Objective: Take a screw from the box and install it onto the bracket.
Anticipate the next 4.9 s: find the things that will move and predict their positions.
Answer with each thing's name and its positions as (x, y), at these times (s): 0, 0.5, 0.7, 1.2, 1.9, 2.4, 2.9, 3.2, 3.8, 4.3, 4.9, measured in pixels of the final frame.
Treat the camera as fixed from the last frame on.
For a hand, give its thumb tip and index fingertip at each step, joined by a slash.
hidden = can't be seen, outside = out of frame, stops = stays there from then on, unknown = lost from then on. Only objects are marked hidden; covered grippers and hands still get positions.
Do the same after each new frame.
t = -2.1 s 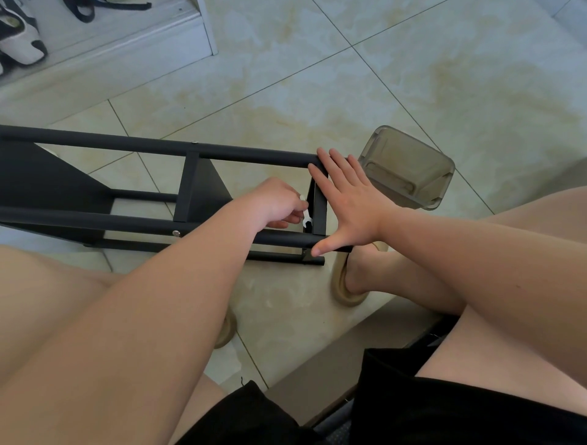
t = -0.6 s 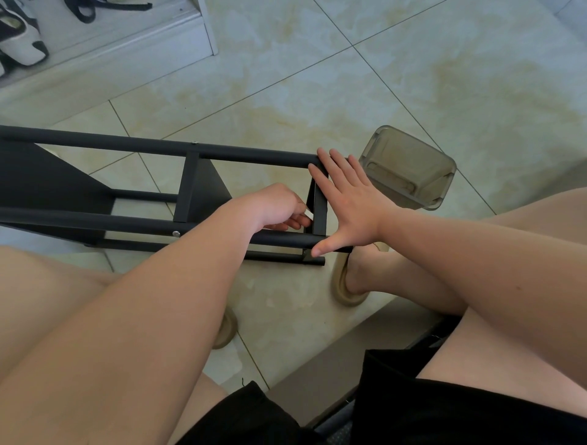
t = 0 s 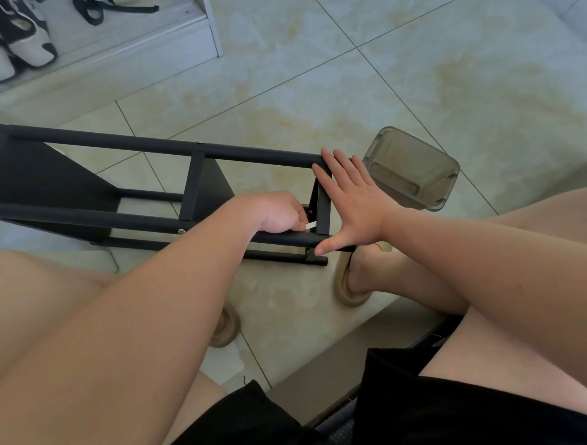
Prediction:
black metal three-tier rack: (204, 193) (203, 192) (204, 192) (205, 192) (204, 192) (205, 192) (204, 192) (204, 192) (197, 186) (211, 196) (185, 143)
small silver wrench: (308, 226) (310, 215) (311, 213) (312, 204) (312, 207) (311, 211) (308, 219) (309, 224) (293, 151) (265, 139) (220, 63)
left hand: (301, 226)/(306, 230) (304, 210)/(308, 213) (309, 204)/(306, 204) (307, 194)/(311, 197) (310, 198)/(314, 207) (306, 201)/(310, 208) (302, 216)/(305, 225) (301, 222)/(303, 230) (272, 151)/(277, 158) (243, 158)/(244, 144) (197, 77)/(203, 62)
right hand: (309, 249)/(317, 162) (309, 248)/(317, 162) (309, 248)/(316, 162) (309, 247)/(317, 162) (309, 248)/(317, 162) (309, 247)/(317, 163) (309, 247)/(316, 162) (310, 248)/(316, 162) (314, 190)/(313, 138) (314, 187)/(324, 157) (281, 116)/(286, 77)

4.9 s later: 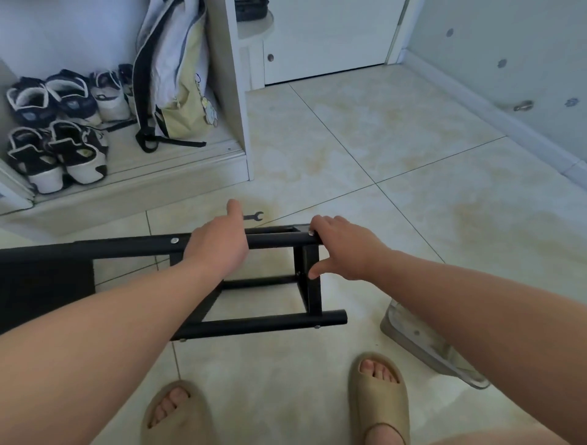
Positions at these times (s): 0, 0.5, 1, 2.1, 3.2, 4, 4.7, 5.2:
black metal three-tier rack: (197, 298) (211, 244) (209, 257) (198, 261) stops
small silver wrench: (250, 217) (266, 247) (263, 292) (283, 282) (283, 281) (280, 287) (278, 293) (284, 282)
left hand: (225, 230)/(234, 216) (247, 255)/(252, 246) (252, 289)/(252, 295) (285, 281)/(287, 283) (283, 275)/(284, 279) (275, 284)/(276, 288) (272, 295)/(276, 294) (281, 280)/(283, 281)
right hand: (306, 275)/(315, 235) (313, 265)/(316, 248) (303, 310)/(312, 283) (283, 312)/(280, 255) stops

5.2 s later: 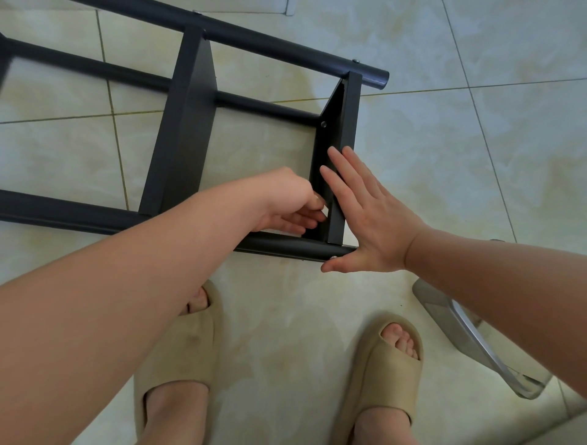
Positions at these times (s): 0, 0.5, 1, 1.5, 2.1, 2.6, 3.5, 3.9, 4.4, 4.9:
small silver wrench: (324, 209) (325, 203) (325, 202) (322, 207) (317, 219) (314, 228) (322, 205) (324, 202) (324, 203) (321, 211)
left hand: (320, 204)/(323, 207) (329, 197)/(324, 194) (329, 198)/(325, 197) (323, 206)/(321, 210) (306, 213)/(313, 218) (301, 231)/(306, 238) (317, 199)/(324, 208) (328, 197)/(328, 203) (328, 199)/(330, 208) (322, 203)/(324, 212)

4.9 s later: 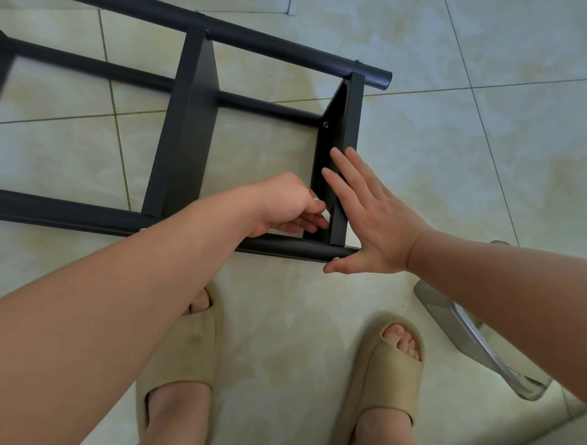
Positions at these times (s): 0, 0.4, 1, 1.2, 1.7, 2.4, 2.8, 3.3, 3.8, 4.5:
small silver wrench: (324, 212) (321, 217) (317, 225) (318, 228) (324, 219) (325, 201) (325, 209) (325, 210) (323, 214) (317, 224)
left hand: (325, 203)/(327, 213) (316, 209)/(321, 217) (308, 225)/(313, 231) (310, 231)/(313, 237) (325, 213)/(327, 214) (327, 194)/(328, 195) (328, 203)/(329, 205) (325, 200)/(326, 210) (318, 202)/(323, 212) (308, 223)/(315, 230)

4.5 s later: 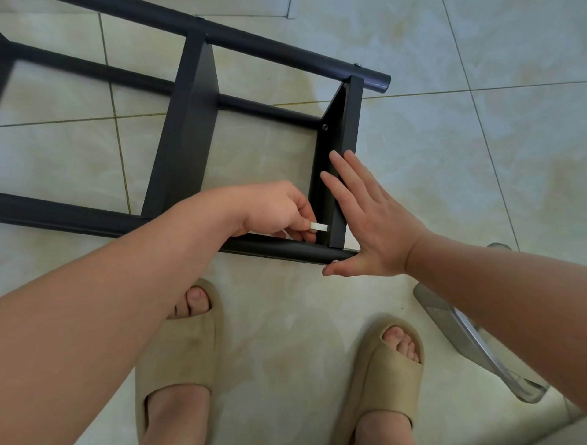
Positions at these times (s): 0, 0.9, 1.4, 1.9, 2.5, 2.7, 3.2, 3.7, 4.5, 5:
black metal three-tier rack: (182, 135) (185, 135) (193, 163) (197, 158) (115, 208) (80, 338) outside outside outside outside
small silver wrench: (316, 227) (293, 216) (333, 37) (320, 31) (392, 166) (386, 338) outside outside outside outside
left hand: (307, 226)/(314, 233) (282, 217)/(289, 220) (301, 46)/(302, 44) (300, 40)/(298, 41) (350, 186)/(335, 175) (325, 355)/(328, 348) outside outside outside outside
right hand: (316, 262)/(329, 169) (319, 271)/(324, 170) (355, 130)/(370, 57) (345, 113)/(362, 74) (410, 304)/(501, 244) (406, 411)/(483, 384) outside outside outside outside

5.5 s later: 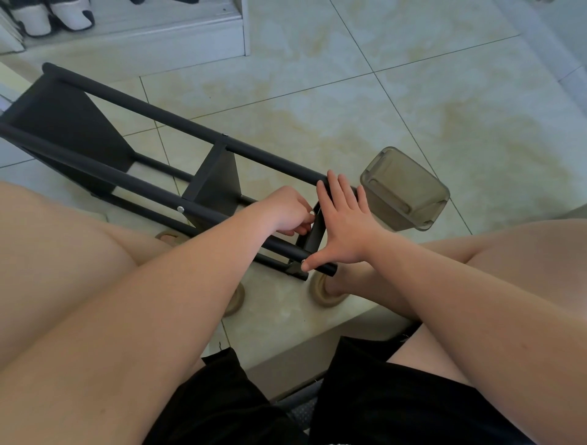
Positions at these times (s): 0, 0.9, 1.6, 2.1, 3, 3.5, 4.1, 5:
small silver wrench: (311, 217) (308, 225) (300, 233) (300, 241) (306, 223) (309, 221) (308, 223) (303, 227)
left hand: (310, 214)/(314, 218) (308, 217)/(310, 228) (295, 226)/(298, 238) (290, 236)/(293, 244) (309, 221)/(309, 221) (306, 215)/(308, 217) (306, 216)/(306, 225) (301, 217)/(304, 227)

